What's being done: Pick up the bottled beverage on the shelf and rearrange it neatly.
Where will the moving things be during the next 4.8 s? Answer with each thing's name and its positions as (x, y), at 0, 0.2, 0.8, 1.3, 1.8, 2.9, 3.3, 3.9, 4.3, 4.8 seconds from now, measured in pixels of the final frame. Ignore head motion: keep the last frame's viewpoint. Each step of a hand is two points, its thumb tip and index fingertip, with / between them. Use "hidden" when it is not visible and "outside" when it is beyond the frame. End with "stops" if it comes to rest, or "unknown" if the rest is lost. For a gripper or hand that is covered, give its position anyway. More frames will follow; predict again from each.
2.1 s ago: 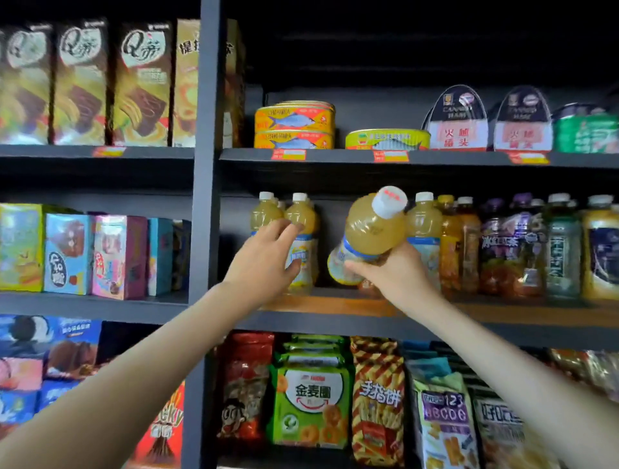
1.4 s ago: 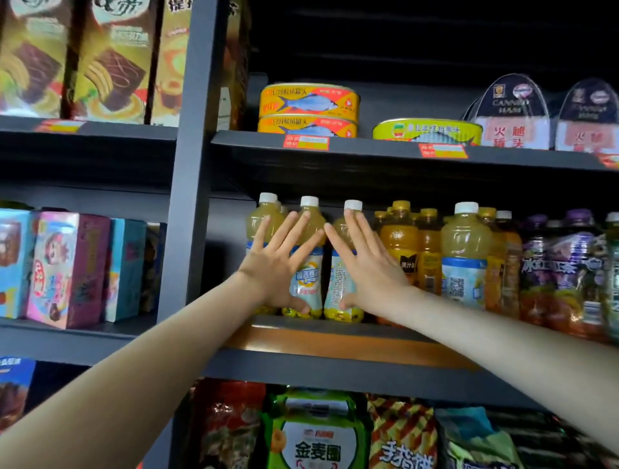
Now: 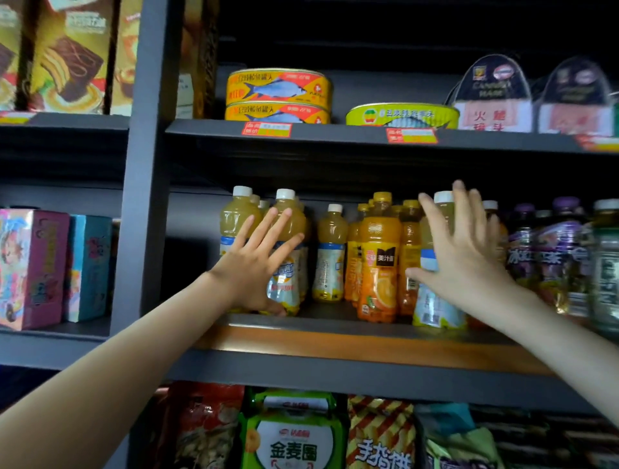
yellow drink bottle with white cap and blue label: (438, 261) (436, 260) (324, 258) (323, 258) (325, 250) stops
left hand: (283, 314)/(289, 231) (286, 311)/(293, 230) (274, 316)/(284, 235) (261, 310)/(266, 234) (256, 273)/(247, 225) unknown
right hand: (403, 267)/(422, 189) (413, 282)/(425, 201) (306, 271)/(315, 206) (307, 243)/(313, 190) (265, 270)/(292, 245) unknown

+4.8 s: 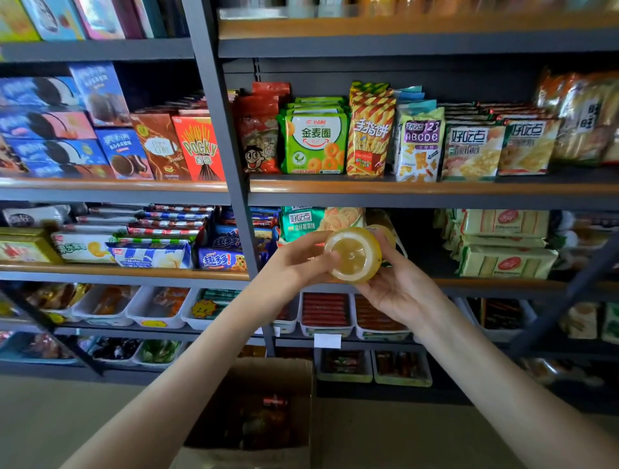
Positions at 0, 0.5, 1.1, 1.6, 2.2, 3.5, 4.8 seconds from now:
yellow drink bottle with white cap and blue label: (356, 253) outside outside outside outside outside hidden
yellow drink bottle with white cap and blue label: hidden outside outside outside outside outside (300, 290)
left hand: (340, 253)/(344, 239) (365, 80)/(377, 62) outside outside outside outside (314, 308)/(294, 262)
right hand: (372, 232)/(346, 243) outside outside outside outside outside (294, 324)/(296, 269)

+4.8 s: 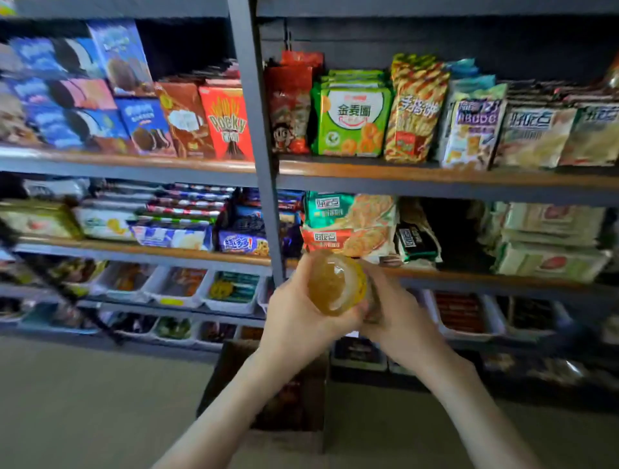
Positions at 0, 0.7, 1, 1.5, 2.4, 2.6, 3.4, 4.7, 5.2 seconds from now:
yellow drink bottle with white cap and blue label: (343, 287) (346, 289) (328, 291) (344, 268) (327, 301) (327, 296) (340, 280) outside outside
left hand: (368, 312)/(346, 258) (350, 325)/(334, 300) (326, 306)/(316, 284) (320, 312)/(322, 258) (330, 303)/(306, 267) (339, 297)/(313, 265) (336, 332)/(330, 252) outside outside
right hand: (334, 323)/(339, 263) (337, 275)/(344, 262) (343, 310)/(314, 267) (324, 289)/(334, 269) (332, 323)/(343, 269) (319, 326)/(329, 276) (352, 285)/(381, 225) outside outside

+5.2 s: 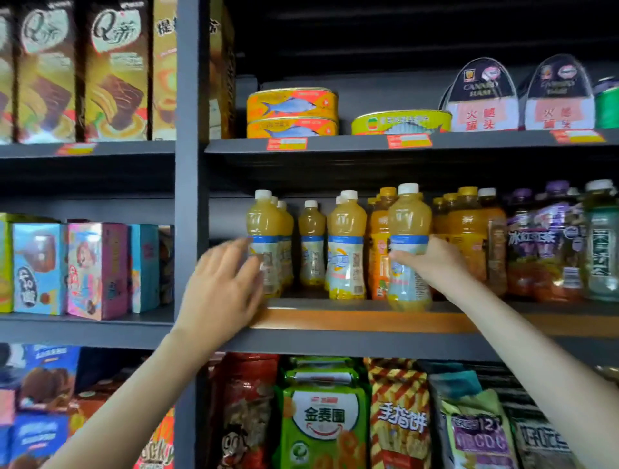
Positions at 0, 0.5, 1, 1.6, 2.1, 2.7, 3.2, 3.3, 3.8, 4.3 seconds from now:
yellow drink bottle with white cap and blue label: (311, 244) (311, 244) (313, 245) (299, 248) (312, 232) outside outside outside outside outside
left hand: (257, 270)/(251, 259) (208, 243)/(223, 210) (207, 241)/(223, 221) (205, 247)/(218, 220) (251, 312)/(252, 265) outside outside outside outside outside
right hand: (385, 251)/(405, 252) (294, 255)/(287, 205) (310, 247)/(300, 208) (298, 242)/(291, 207) (308, 240)/(321, 186) outside outside outside outside outside

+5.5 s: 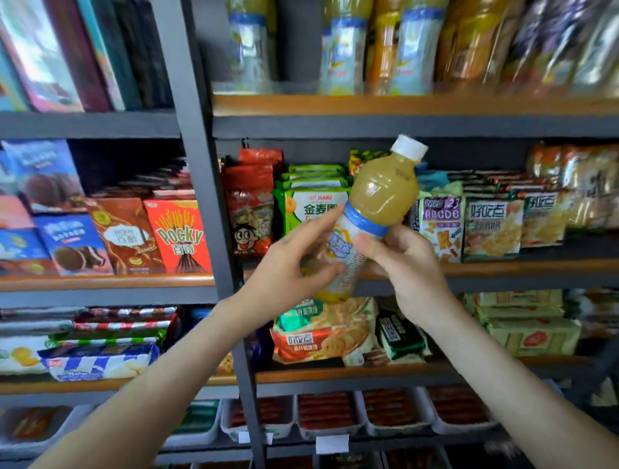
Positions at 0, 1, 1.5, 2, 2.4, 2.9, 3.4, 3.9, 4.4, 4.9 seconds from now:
yellow drink bottle with white cap and blue label: (416, 37) (416, 37) (416, 37) (416, 37) (416, 37) (422, 40) (379, 34) (304, 54) stops
yellow drink bottle with white cap and blue label: (368, 219) (286, 11) (294, 34) (286, 38) (294, 40) (288, 9) (288, 9) hidden hidden hidden
left hand: (344, 265)/(342, 204) (217, 36)/outside (202, 1)/outside (207, 4)/outside outside outside outside/(210, 2) (213, 5)/(211, 1) outside (211, 19)/(210, 1)
right hand: (350, 240)/(352, 222) (278, 44)/(290, 23) (295, 67)/outside (290, 84)/outside (307, 74)/(286, 9) (395, 43)/outside (354, 71)/outside (286, 78)/outside (281, 36)/outside (232, 42)/(247, 42)

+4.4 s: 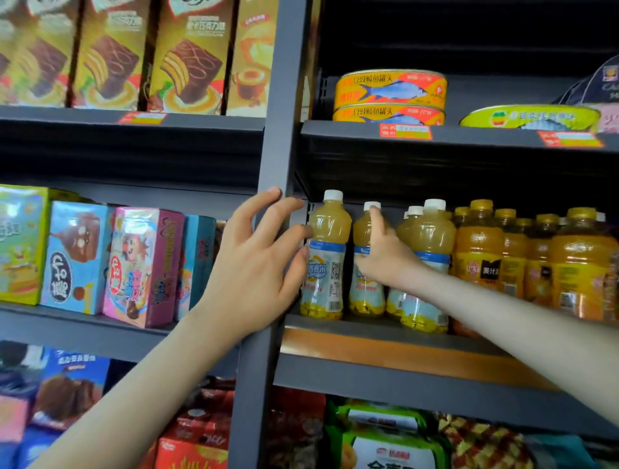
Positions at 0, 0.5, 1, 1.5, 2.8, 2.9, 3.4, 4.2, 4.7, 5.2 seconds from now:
yellow drink bottle with white cap and blue label: (326, 255) (329, 255) (555, 231) outside hidden hidden hidden hidden hidden hidden
left hand: (300, 242)/(303, 236) (301, 260)/(302, 240) (466, 365)/(435, 269) unknown
right hand: (357, 254)/(372, 200) (312, 263)/(325, 261) (482, 268)/(487, 237) outside unknown

